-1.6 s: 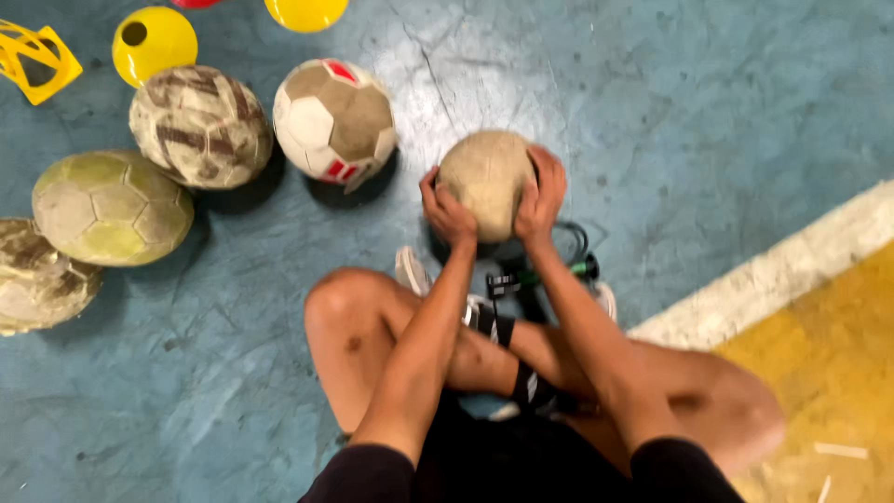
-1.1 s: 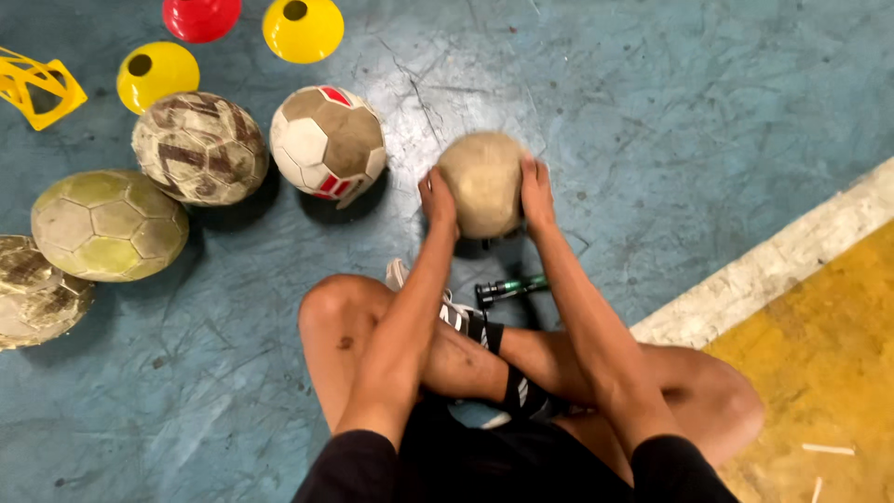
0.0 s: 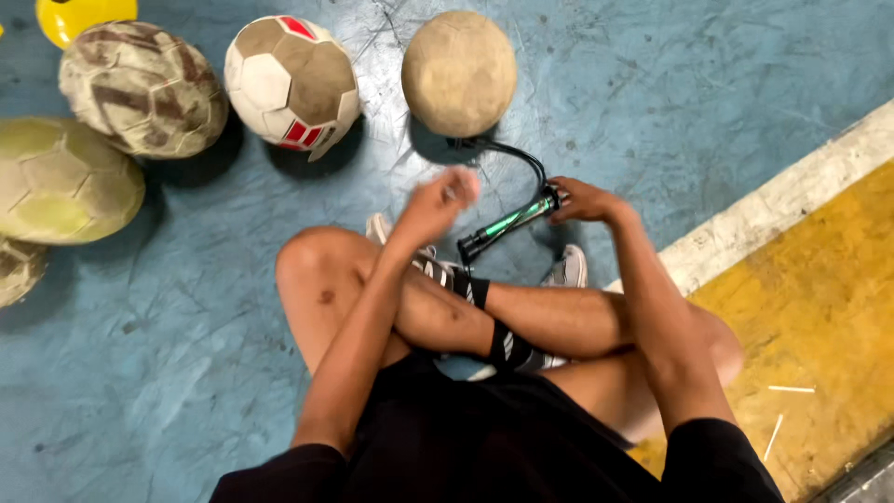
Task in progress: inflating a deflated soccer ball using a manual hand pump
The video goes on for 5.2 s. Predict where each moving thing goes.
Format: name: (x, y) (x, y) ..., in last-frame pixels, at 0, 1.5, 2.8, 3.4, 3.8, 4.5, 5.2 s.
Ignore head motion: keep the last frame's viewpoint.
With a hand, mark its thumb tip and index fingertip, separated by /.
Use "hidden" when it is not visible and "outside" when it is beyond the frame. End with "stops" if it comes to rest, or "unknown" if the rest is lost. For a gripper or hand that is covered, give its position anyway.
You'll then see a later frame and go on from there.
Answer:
green and black hand pump: (511, 222) (533, 221) (558, 213) (538, 252) (531, 253) (496, 248) (488, 254)
left hand: (464, 197)/(472, 191) (500, 232)/(499, 228) (422, 206)/(467, 225) (469, 219)/(464, 194) (424, 194)/(441, 176) (393, 197)/(402, 170) (418, 211)/(435, 185)
right hand: (548, 222)/(545, 178) (579, 223)/(581, 194) (615, 225)/(614, 220) (596, 258)/(598, 248) (675, 220)/(644, 247) (600, 223)/(584, 234) (561, 213)/(526, 227)

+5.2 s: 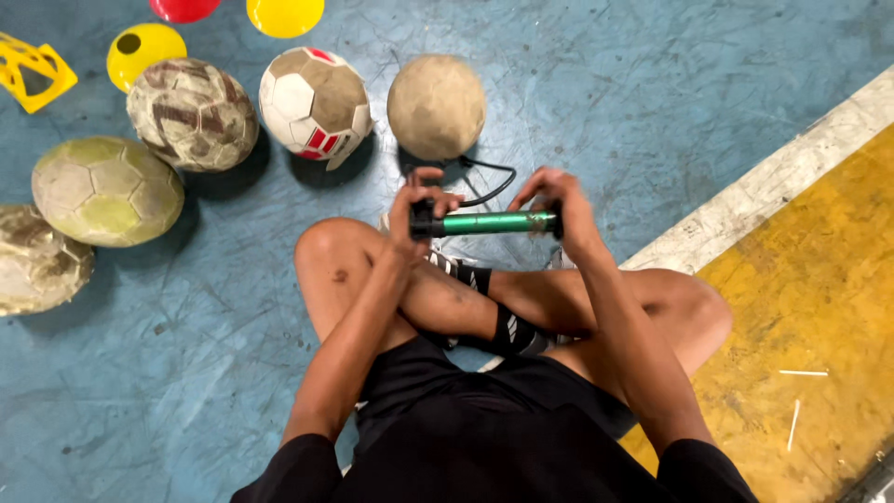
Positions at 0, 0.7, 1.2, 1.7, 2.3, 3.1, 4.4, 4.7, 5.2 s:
green and black hand pump: (486, 222) (496, 226) (489, 228) (500, 224) (507, 216) (482, 233) (495, 230) (497, 233) (488, 236)
left hand: (424, 193)/(438, 171) (425, 184)/(446, 163) (402, 186)/(419, 168) (436, 181)/(452, 160) (393, 174)/(409, 156) (410, 191)/(425, 175) (380, 182)/(397, 166) (418, 189)/(433, 172) (429, 186)/(444, 171)
right hand: (546, 177)/(518, 196) (593, 187)/(536, 210) (556, 227)/(534, 222) (572, 200)/(534, 212) (616, 188)/(580, 201) (552, 205)/(522, 222) (606, 173)/(563, 223) (631, 192)/(548, 197) (534, 196)/(518, 224)

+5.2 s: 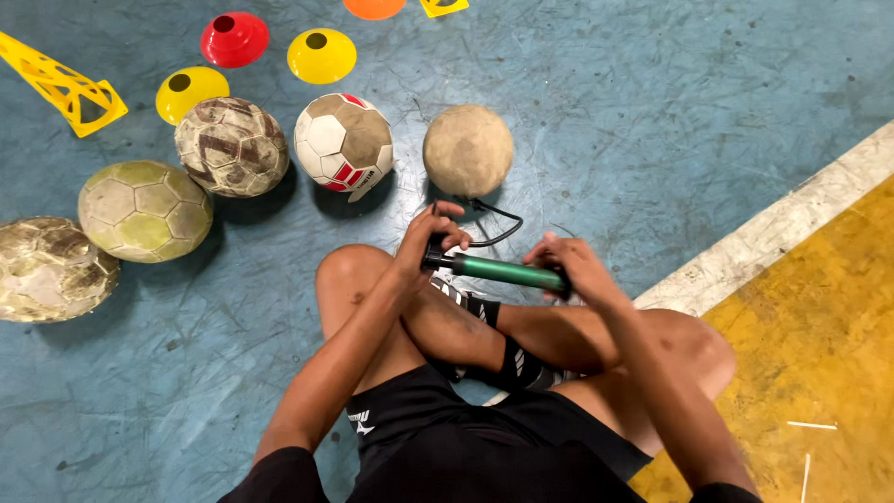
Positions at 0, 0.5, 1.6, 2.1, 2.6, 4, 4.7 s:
green and black hand pump: (499, 271) (516, 274) (505, 279) (514, 257) (506, 277) stops
left hand: (445, 222)/(460, 209) (432, 229)/(448, 213) (441, 233)/(457, 216) (404, 211)/(419, 195) (445, 229)/(462, 217) (419, 230)/(433, 214) (450, 237)/(464, 227)
right hand: (543, 236)/(527, 261) (659, 235)/(566, 233) (603, 238)/(585, 288) (649, 207)/(639, 254) (596, 237)/(576, 287) (634, 228)/(622, 272) (601, 233)/(578, 277)

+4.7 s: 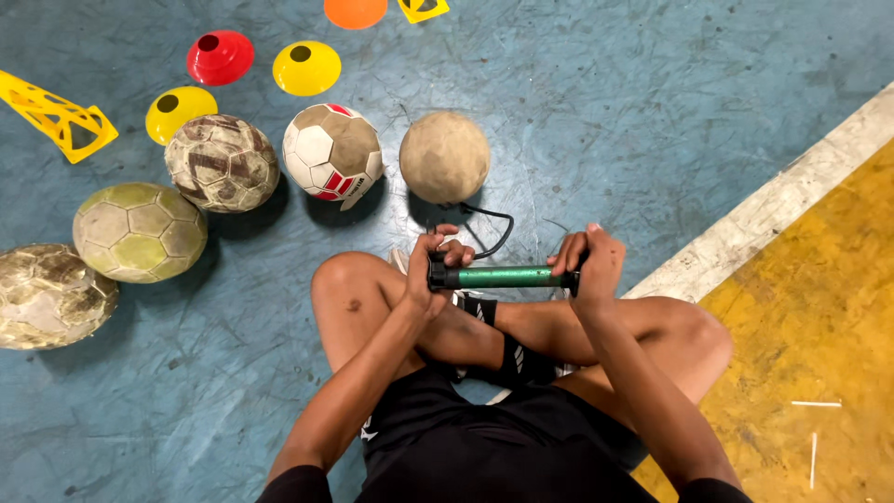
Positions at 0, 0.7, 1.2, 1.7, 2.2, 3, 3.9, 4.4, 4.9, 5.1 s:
green and black hand pump: (503, 277) (503, 269) (504, 267) (494, 263) (486, 264) (494, 272) (488, 274) (501, 259) (481, 279) (489, 273)
left hand: (442, 239)/(454, 228) (420, 223)/(432, 210) (428, 226)/(440, 212) (419, 217)/(432, 204) (392, 223)/(408, 209) (431, 228)/(444, 215) (427, 238)/(439, 226) (385, 220)/(398, 205) (424, 239)/(436, 225) (421, 235)/(433, 222)
right hand: (589, 225)/(570, 270) (619, 226)/(599, 271) (610, 220)/(595, 261) (604, 218)/(584, 265) (607, 214)/(597, 256) (585, 223)/(569, 269) (565, 220)/(553, 268) (643, 209)/(625, 254) (560, 233)/(550, 275) (580, 220)/(572, 267)

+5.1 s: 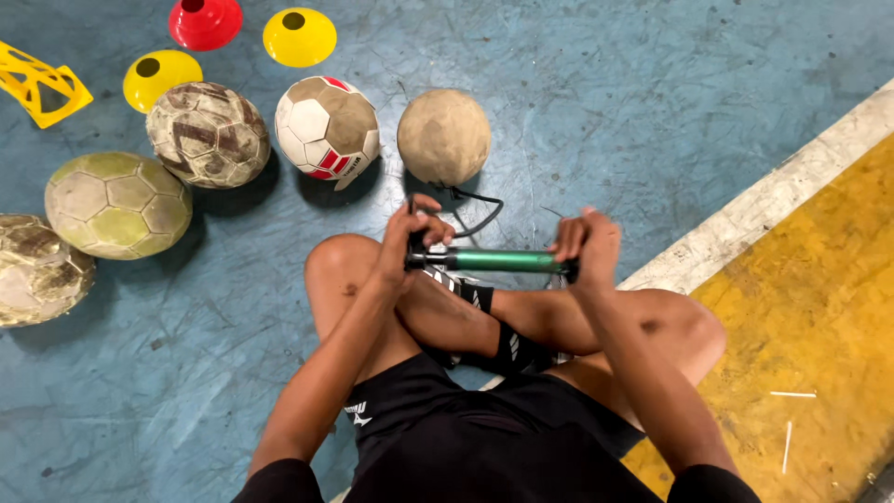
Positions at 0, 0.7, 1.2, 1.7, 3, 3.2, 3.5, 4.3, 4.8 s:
green and black hand pump: (492, 260) (495, 269) (505, 250) (500, 275) (500, 271) (504, 256) (504, 254) (507, 254) (500, 279)
left hand: (424, 219)/(436, 205) (429, 231)/(443, 216) (387, 205)/(402, 190) (431, 222)/(446, 206) (432, 229)/(444, 213) (395, 209)/(411, 194) (395, 215)/(409, 196) (386, 210)/(402, 194) (442, 230)/(456, 214)
right hand: (587, 210)/(576, 258) (577, 222)/(566, 270) (650, 206)/(635, 252) (593, 248)/(578, 292) (595, 225)/(578, 272) (641, 210)/(626, 254) (645, 212)/(626, 259) (657, 212)/(638, 263) (590, 247)/(572, 293)

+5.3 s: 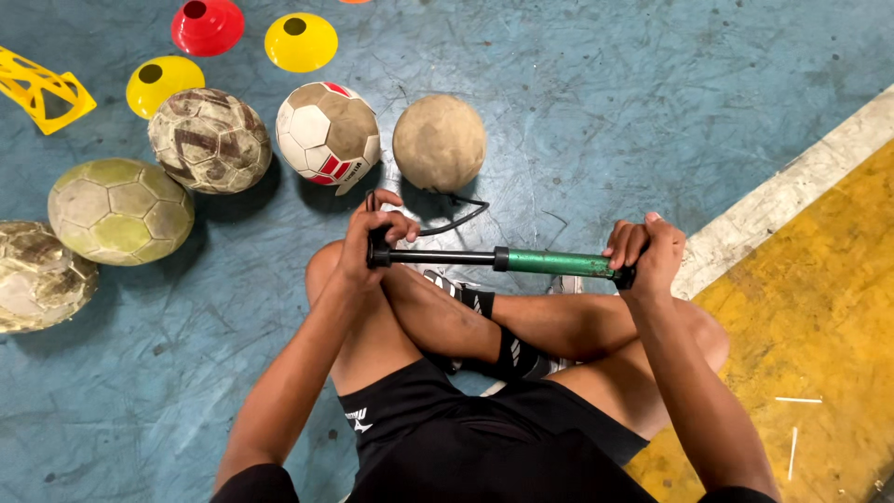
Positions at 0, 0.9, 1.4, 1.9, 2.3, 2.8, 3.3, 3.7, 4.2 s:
green and black hand pump: (503, 260) (502, 258) (494, 281) (499, 268) (496, 272) (483, 281) (496, 278) (485, 285) (497, 264)
left hand: (384, 218)/(399, 202) (391, 214)/(405, 198) (421, 238)/(433, 221) (402, 225)/(416, 210) (399, 229)/(412, 212) (413, 240)/(425, 225) (394, 239)/(405, 222) (423, 249)/(432, 233) (377, 227)/(387, 208)
right hand: (650, 216)/(634, 266) (642, 211)/(627, 259) (595, 246)/(572, 288) (628, 223)/(615, 267) (628, 232)/(606, 277) (568, 238)/(561, 278) (624, 232)/(609, 277) (569, 238)/(553, 285) (644, 216)/(625, 265)

